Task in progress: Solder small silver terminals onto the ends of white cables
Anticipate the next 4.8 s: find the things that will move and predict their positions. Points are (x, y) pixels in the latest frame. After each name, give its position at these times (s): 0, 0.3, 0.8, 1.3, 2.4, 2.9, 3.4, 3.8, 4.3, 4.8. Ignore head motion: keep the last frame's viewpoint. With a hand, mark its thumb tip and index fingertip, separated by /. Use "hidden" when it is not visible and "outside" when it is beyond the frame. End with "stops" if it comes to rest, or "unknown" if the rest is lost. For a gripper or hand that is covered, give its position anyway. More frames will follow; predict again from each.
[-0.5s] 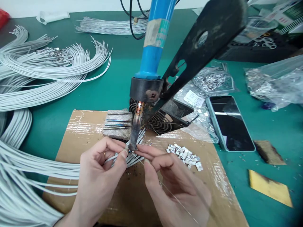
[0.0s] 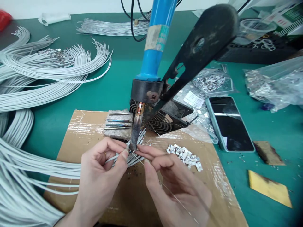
left hand: (127, 150)/(127, 157) (128, 150)/(126, 157) (129, 152)/(127, 157) (129, 153)/(127, 159) (127, 153)/(128, 159) (127, 152)/(127, 159) (131, 155)/(130, 160) stops
right hand: (145, 160)/(148, 174) (145, 160)/(147, 175) (146, 160)/(147, 176) (143, 159)/(147, 176) (143, 159)/(144, 172) (141, 159)/(143, 170) (143, 160)/(144, 171) (142, 159)/(143, 169) (141, 158)/(141, 168) (143, 157)/(141, 166)

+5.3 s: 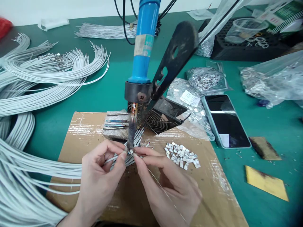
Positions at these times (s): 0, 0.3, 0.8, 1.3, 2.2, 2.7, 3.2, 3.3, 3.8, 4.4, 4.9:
thin solder wire: (162, 189) (163, 189) (163, 189) (176, 204) (204, 218) (196, 222) (188, 226) (188, 226) outside outside outside
white cable: (62, 185) (61, 185) (61, 185) (62, 187) (65, 198) stops
white cable: hidden hidden hidden hidden hidden (63, 220) (64, 223) (64, 223) (66, 224) (74, 213) (69, 209)
small silver terminal: (131, 152) (131, 152) (132, 151) (144, 187) (148, 187) (148, 187) (148, 187) (148, 187) (148, 187) hidden hidden
small silver terminal: hidden hidden hidden (153, 159) (159, 178) hidden hidden hidden hidden hidden hidden
left hand: (128, 153)/(127, 158) (127, 151)/(128, 158) (128, 152)/(128, 158) (130, 181)/(134, 192) unknown
right hand: (139, 155)/(137, 164) (140, 156)/(138, 164) (139, 155)/(138, 163) (221, 160)/(188, 163) (161, 173)/(157, 175) (149, 185)/(148, 186) (140, 195)/(133, 193) (140, 195)/(134, 195) (135, 211)/(138, 218) (138, 197)/(131, 195) (143, 190)/(131, 185)

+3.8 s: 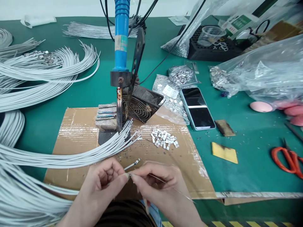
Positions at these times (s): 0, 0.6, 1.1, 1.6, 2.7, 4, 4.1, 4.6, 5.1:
thin solder wire: (169, 185) (166, 184) (164, 182) (165, 170) (161, 170) (147, 158) (147, 158) (149, 155) (148, 155)
white cable: (66, 194) (73, 185) (68, 182) (68, 182) (72, 179) (67, 169) (67, 168) (67, 165) (67, 165)
small silver terminal: hidden hidden hidden (136, 156) (127, 154) (119, 129) (119, 129) (119, 127) (118, 126)
left hand: (131, 169)/(122, 185) (126, 161)/(123, 169) (129, 164)/(127, 168) (125, 160)/(122, 165) (127, 159)/(123, 163) (118, 138)/(117, 142) (118, 138)/(116, 142) (118, 136)/(117, 139) (117, 136)/(115, 138)
right hand: (125, 179)/(128, 184) (128, 171)/(121, 167) (132, 163)/(122, 160) (137, 155)/(132, 157) (128, 155)/(125, 152) (131, 141)/(133, 151) (131, 141)/(133, 151) (131, 138)/(133, 148) (130, 137)/(133, 148)

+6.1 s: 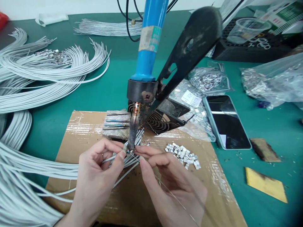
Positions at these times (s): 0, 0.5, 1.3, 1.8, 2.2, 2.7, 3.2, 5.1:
white cable: (64, 192) (62, 193) (62, 195) (61, 196) (60, 197) (63, 198) (63, 197) outside
small silver terminal: (131, 151) (132, 152) (131, 152) (131, 152) (132, 152) (130, 152) (131, 151) (151, 217)
left hand: (127, 154)/(124, 158) (125, 152)/(123, 157) (129, 154)/(124, 157) (128, 153)/(124, 158) (128, 153)/(125, 159) (127, 155)/(124, 159) (127, 153)/(124, 156) (110, 202)/(108, 191)
right hand: (142, 158)/(144, 172) (142, 158)/(143, 172) (141, 157)/(142, 170) (140, 158)/(141, 169) (140, 156)/(140, 167) (140, 157)/(138, 168) (139, 156)/(139, 167) (258, 184)/(202, 170)

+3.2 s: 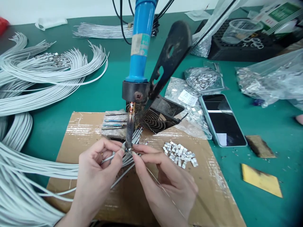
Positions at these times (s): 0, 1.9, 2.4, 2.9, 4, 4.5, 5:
thin solder wire: (162, 189) hidden (224, 219) (202, 208) outside hidden hidden
white cable: (64, 192) outside outside hidden hidden hidden hidden
white cable: hidden hidden (89, 186) hidden outside (87, 220) outside
small silver terminal: (130, 150) (150, 215) stops
left hand: (125, 152)/(122, 154) (110, 200)/(108, 190) (85, 184)/(85, 182) unknown
right hand: (137, 154)/(137, 165) (251, 178)/(199, 168) (180, 167)/(175, 164) (157, 160)/(157, 165) (134, 197)/(132, 201) (252, 177)/(240, 170) unknown

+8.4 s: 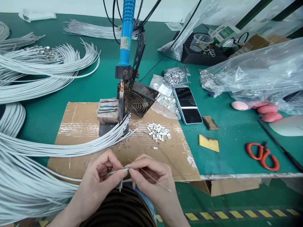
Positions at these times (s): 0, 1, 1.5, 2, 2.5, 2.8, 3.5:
thin solder wire: (155, 180) (147, 193) (154, 181) (186, 173) (171, 169) (157, 162) (157, 164)
white cable: (66, 178) (68, 173) (69, 173) (69, 175) (70, 174) (70, 171) (74, 169)
small silver terminal: (155, 148) (155, 148) (155, 148) (154, 146) (142, 152) (130, 157) (128, 157)
left hand: (128, 167)/(119, 175) (127, 161)/(125, 173) (127, 163)/(124, 170) (128, 158)/(121, 162) (128, 156)/(122, 159) (130, 159)/(124, 161) (129, 158)/(125, 162)
right hand: (128, 170)/(126, 171) (129, 169)/(125, 172) (132, 158)/(135, 174) (155, 145)/(155, 147) (143, 151)/(140, 153) (131, 151)/(129, 155) (130, 151)/(129, 156)

